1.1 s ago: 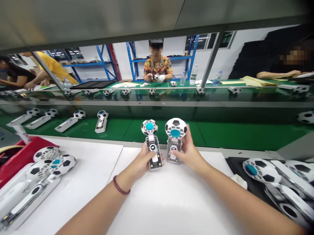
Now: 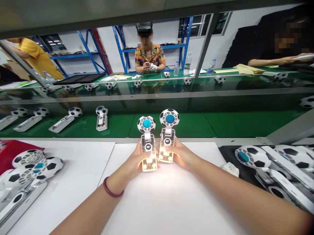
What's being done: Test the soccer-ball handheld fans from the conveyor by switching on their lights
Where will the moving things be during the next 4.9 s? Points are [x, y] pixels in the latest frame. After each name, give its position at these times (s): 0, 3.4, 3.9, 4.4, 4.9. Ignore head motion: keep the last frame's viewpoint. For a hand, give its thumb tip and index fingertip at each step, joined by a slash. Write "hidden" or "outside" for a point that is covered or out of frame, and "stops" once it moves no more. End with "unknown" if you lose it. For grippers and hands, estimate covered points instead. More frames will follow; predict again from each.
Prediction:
soccer-ball handheld fan: [148, 144] hidden [125, 114] [133, 119] [133, 119]
soccer-ball handheld fan: [168, 136] hidden [185, 110] stops
soccer-ball handheld fan: [66, 120] [66, 120] [66, 120] [104, 119] [99, 111]
soccer-ball handheld fan: [102, 119] [102, 119] [102, 119] [147, 116] [158, 110]

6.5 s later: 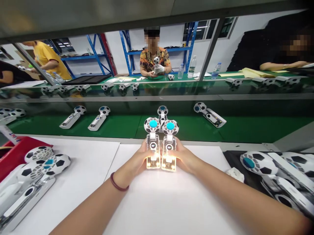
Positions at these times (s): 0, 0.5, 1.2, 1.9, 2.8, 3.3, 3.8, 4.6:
soccer-ball handheld fan: [153, 144] [154, 143] [153, 143] [154, 143] [114, 144] [104, 123] [99, 111] [181, 114]
soccer-ball handheld fan: [170, 146] [170, 144] [169, 144] [170, 144] [230, 153] [242, 122] [250, 103] [231, 115]
soccer-ball handheld fan: [72, 117] [72, 117] [72, 117] [72, 117] [72, 117] [72, 117] [95, 117] [112, 117]
soccer-ball handheld fan: [99, 118] [99, 118] [99, 118] [99, 118] [99, 118] [99, 118] [99, 118] [145, 117]
left hand: [158, 153]/[157, 139] [158, 152]/[156, 138] [157, 154]/[155, 138] [156, 155]/[155, 139] [113, 144]/[126, 136] unknown
right hand: [166, 151]/[167, 138] [166, 151]/[167, 137] [168, 158]/[167, 138] [168, 157]/[167, 137] [227, 135]/[202, 128] unknown

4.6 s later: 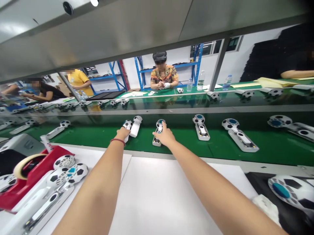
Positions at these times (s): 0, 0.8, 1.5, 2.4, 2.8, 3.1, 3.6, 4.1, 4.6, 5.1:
soccer-ball handheld fan: [127, 129] [148, 159] [168, 163] [168, 165] [168, 164] [168, 163] [168, 164] [168, 164] [169, 164] [164, 163]
soccer-ball handheld fan: [158, 133] [205, 150] [194, 161] [187, 165] [187, 164] [187, 164] [186, 164] [185, 163] [185, 164] [188, 160]
left hand: [130, 128]/[128, 127] [152, 141]/[155, 142] [175, 169]/[168, 154] [173, 175]/[168, 156] [172, 177]/[168, 156] [171, 176]/[168, 156] [171, 175]/[169, 156] [170, 174]/[168, 156] [170, 174]/[169, 157] [167, 170]/[165, 157]
right hand: [155, 134]/[163, 123] [203, 122]/[188, 129] [184, 169]/[183, 153] [183, 178]/[178, 157] [183, 175]/[178, 155] [182, 175]/[177, 155] [182, 176]/[178, 156] [182, 182]/[178, 157] [181, 181]/[178, 157] [184, 181]/[180, 153]

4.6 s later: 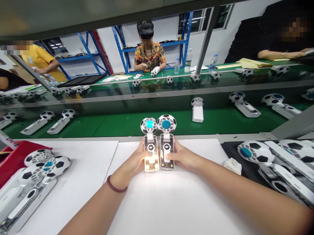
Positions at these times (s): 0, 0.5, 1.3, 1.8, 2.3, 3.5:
soccer-ball handheld fan: [167, 142] [171, 137] [180, 117] [184, 108] [201, 107] [201, 107]
left hand: [154, 154]/[154, 139] [152, 150]/[150, 139] [151, 156]/[148, 140] [151, 155]/[149, 139] [149, 149]/[149, 140] [157, 161]/[156, 142]

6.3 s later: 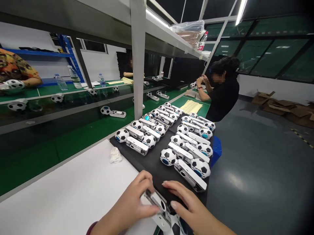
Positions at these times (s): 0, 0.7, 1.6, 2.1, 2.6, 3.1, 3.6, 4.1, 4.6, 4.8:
soccer-ball handheld fan: [164, 212] [177, 179] [177, 179] hidden hidden hidden hidden hidden hidden hidden
left hand: [161, 208]/[153, 195] [155, 151]/[154, 143] [118, 145]/[119, 135] [1, 181]/outside outside outside outside outside outside outside
right hand: [172, 201]/[163, 183] [181, 157]/[176, 147] [155, 124]/[157, 120] [49, 149]/[63, 133] [28, 147]/[20, 159] [37, 130]/[26, 138] [39, 143]/[32, 146] [4, 185]/[27, 173] [14, 198]/[25, 177] [16, 198]/[23, 178]

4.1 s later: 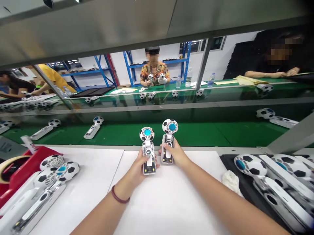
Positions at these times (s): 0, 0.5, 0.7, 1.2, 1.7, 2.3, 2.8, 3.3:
soccer-ball handheld fan: [168, 141] [167, 145] [166, 146] [167, 146] [167, 146] [166, 146] stops
left hand: [151, 154]/[149, 149] [154, 158]/[152, 152] [155, 158]/[152, 150] [156, 158]/[153, 149] [155, 158]/[153, 150] [158, 162]/[153, 149] stops
right hand: [162, 143]/[166, 140] [165, 155]/[166, 143] stops

